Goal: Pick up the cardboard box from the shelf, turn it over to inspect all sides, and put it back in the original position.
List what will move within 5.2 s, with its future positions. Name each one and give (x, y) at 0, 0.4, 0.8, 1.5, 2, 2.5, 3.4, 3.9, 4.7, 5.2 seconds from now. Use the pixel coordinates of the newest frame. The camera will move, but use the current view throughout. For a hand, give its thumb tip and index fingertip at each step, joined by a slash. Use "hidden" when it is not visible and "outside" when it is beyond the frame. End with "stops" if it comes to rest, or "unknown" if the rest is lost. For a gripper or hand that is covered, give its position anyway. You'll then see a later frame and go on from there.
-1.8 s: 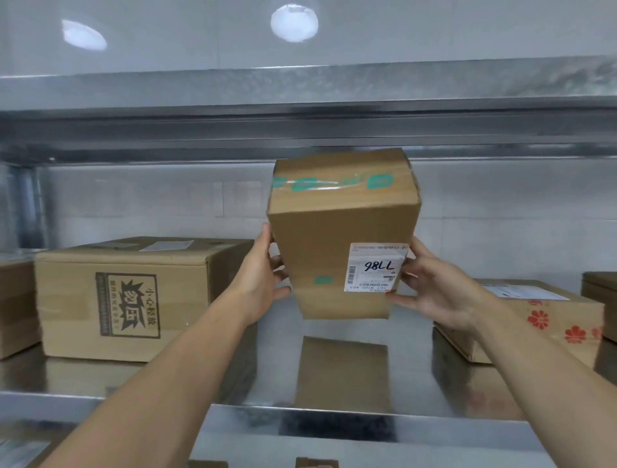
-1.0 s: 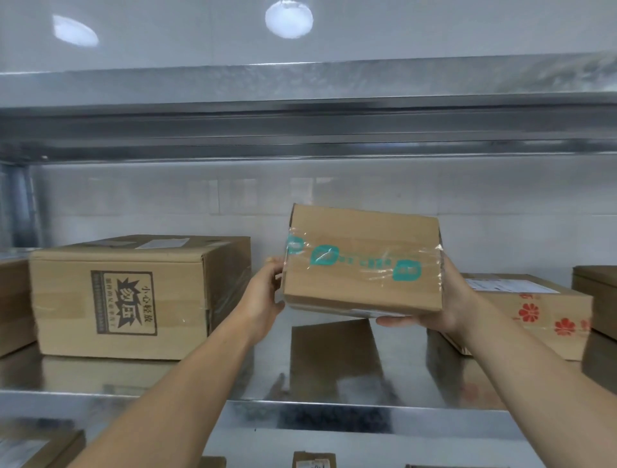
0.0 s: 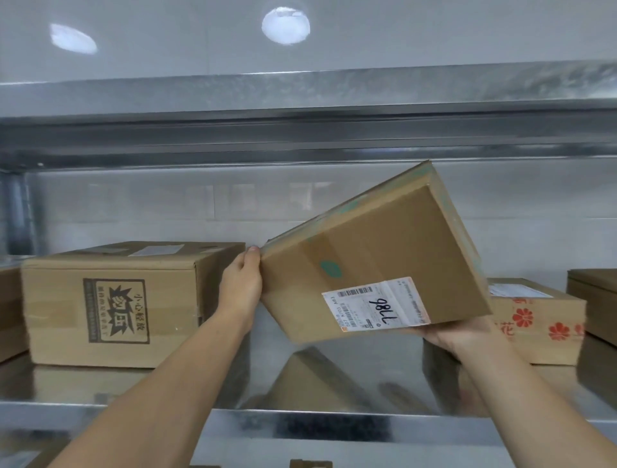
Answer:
long cardboard box with teal-printed tape: (376, 259) (358, 264) (344, 278) (346, 283) (347, 291) (343, 280) (339, 294) (341, 279) (343, 306) (355, 326)
left hand: (254, 242)/(266, 251) (240, 240)/(246, 248) (247, 225)/(249, 233) (245, 232)/(262, 240) (245, 252)/(265, 262) (251, 286)/(254, 265) (232, 255)/(244, 262) (235, 248)/(247, 254) (250, 258)/(263, 280) (275, 294)/(274, 306)
right hand: (460, 270)/(407, 269) (445, 267)/(421, 262) (429, 297)/(415, 291) (428, 272)/(414, 281) (429, 255)/(419, 265) (430, 270)/(415, 256) (442, 255)/(415, 269) (442, 252)/(421, 262) (431, 262)/(423, 280) (413, 292)/(418, 304)

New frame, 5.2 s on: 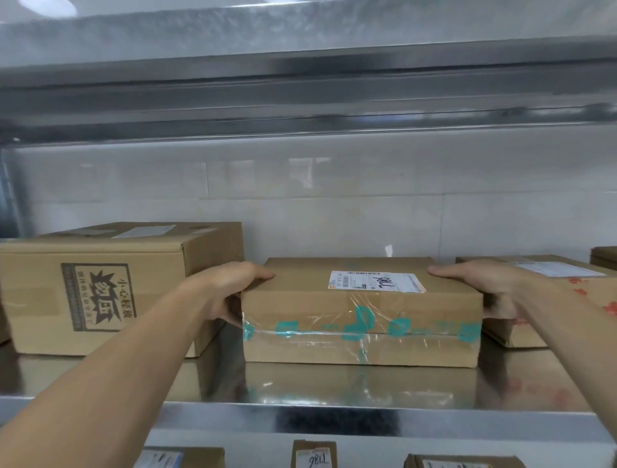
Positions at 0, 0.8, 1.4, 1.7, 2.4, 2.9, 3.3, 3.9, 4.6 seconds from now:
long cardboard box with teal-printed tape: (361, 311) (364, 311) (366, 302) (361, 276) (360, 300) (361, 294) (360, 297) (356, 279) (362, 314)
left hand: (274, 277)/(273, 290) (293, 273)/(284, 292) (289, 263)/(277, 281) (281, 247)/(274, 257) (228, 229)/(250, 270) (280, 235)/(265, 251) (282, 238)/(270, 258) (268, 225)/(269, 241) (272, 262)/(272, 289)
right hand: (425, 273)/(429, 286) (433, 280)/(439, 296) (438, 267)/(440, 287) (454, 222)/(441, 254) (475, 214)/(449, 264) (429, 234)/(443, 260) (429, 240)/(437, 261) (439, 218)/(437, 248) (431, 268)/(432, 282)

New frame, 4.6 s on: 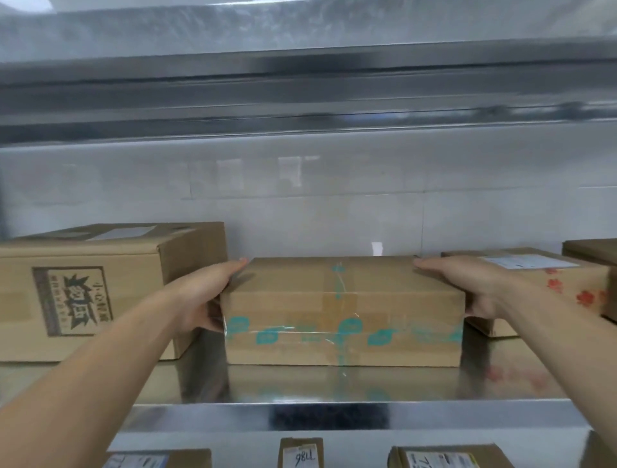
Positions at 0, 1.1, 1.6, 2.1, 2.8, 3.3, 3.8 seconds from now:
long cardboard box with teal-printed tape: (342, 311) (344, 312) (347, 288) (337, 236) (325, 245) (326, 247) (309, 238)
left hand: (252, 261)/(253, 289) (266, 271)/(256, 291) (272, 235)/(258, 249) (262, 147)/(268, 132) (274, 127)/(278, 132) (278, 151)/(282, 162) (247, 145)/(251, 147)
right hand: (408, 264)/(411, 278) (399, 267)/(408, 292) (415, 254)/(428, 253) (435, 223)/(436, 243) (378, 93)/(373, 155) (363, 154)/(362, 172) (395, 228)/(396, 259)

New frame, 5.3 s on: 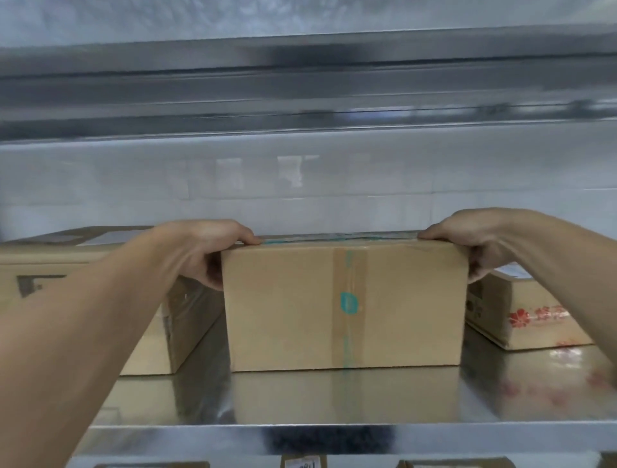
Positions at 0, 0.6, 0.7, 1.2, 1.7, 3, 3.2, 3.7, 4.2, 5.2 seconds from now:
long cardboard box with teal-printed tape: (345, 303) (343, 294) (338, 279) (359, 240) (350, 256) (346, 320) (344, 327) (335, 329) (329, 322) (318, 312)
left hand: (260, 248)/(252, 258) (250, 240)/(249, 246) (242, 242)/(243, 249) (274, 264)/(284, 270) (289, 110)/(289, 166) (265, 274)/(294, 291) (272, 288)/(302, 301) (250, 294)/(291, 304) (248, 295)/(280, 301) (230, 249)/(245, 249)
right hand: (418, 241)/(425, 254) (441, 269)/(434, 301) (454, 244)/(436, 273) (422, 124)/(424, 131) (393, 126)/(397, 160) (422, 272)/(404, 287) (418, 291)/(383, 296) (419, 294)/(375, 301) (406, 289)/(371, 298) (410, 266)/(394, 273)

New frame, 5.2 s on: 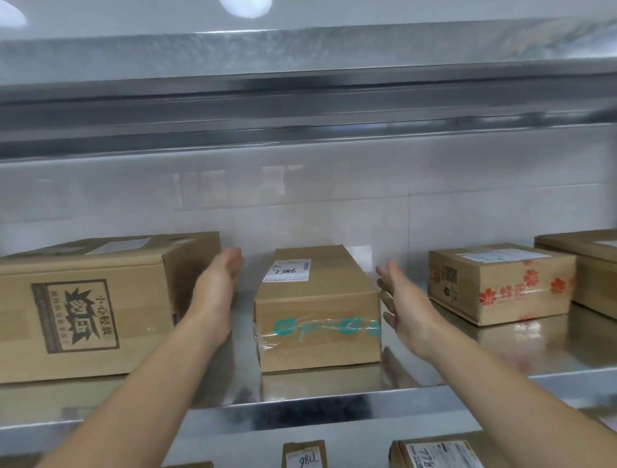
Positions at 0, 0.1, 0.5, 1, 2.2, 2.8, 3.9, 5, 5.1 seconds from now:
small cardboard box with red flower tape: (500, 283) (500, 283) (500, 283) (524, 282) (497, 267) (502, 267) (498, 271) stops
left hand: (233, 251)/(244, 251) (234, 220)/(243, 218) (398, 193)/(390, 198) (460, 245)/(469, 255) (434, 247)/(436, 247) (436, 246)/(450, 252) (430, 233)/(436, 240) (437, 238)/(438, 237) (430, 236)/(431, 236)
right hand: (391, 258)/(378, 266) (405, 245)/(395, 252) (522, 194)/(505, 200) (568, 230)/(548, 244) (538, 239)/(516, 254) (547, 233)/(524, 252) (545, 224)/(518, 240) (528, 232)/(519, 241) (529, 235)/(515, 241)

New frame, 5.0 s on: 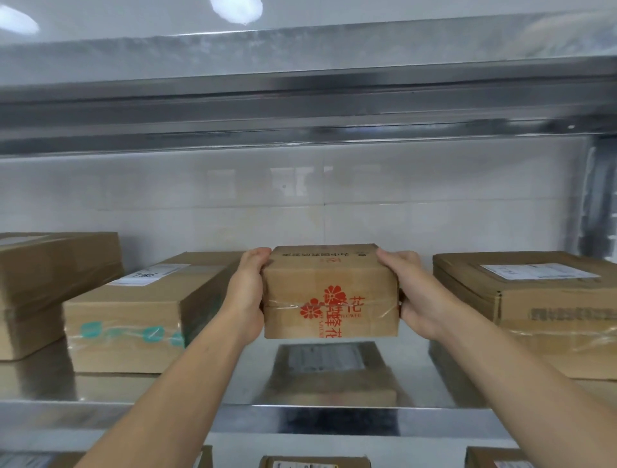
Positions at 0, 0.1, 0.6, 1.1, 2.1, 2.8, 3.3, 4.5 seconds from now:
small cardboard box with red flower tape: (331, 290) (333, 290) (334, 275) (337, 277) (330, 279) (336, 266) (335, 279) (317, 286)
left hand: (270, 252)/(278, 251) (265, 249)/(276, 249) (273, 253)/(275, 262) (275, 245)/(297, 263) (276, 246)/(292, 250) (270, 240)/(290, 253) (262, 239)/(283, 245) (253, 246)/(272, 252)
right hand: (374, 251)/(377, 260) (377, 255)/(376, 259) (411, 259)/(380, 274) (395, 261)/(368, 281) (398, 225)/(359, 271) (399, 278)/(384, 267) (390, 266)/(373, 280) (385, 259)/(372, 270)

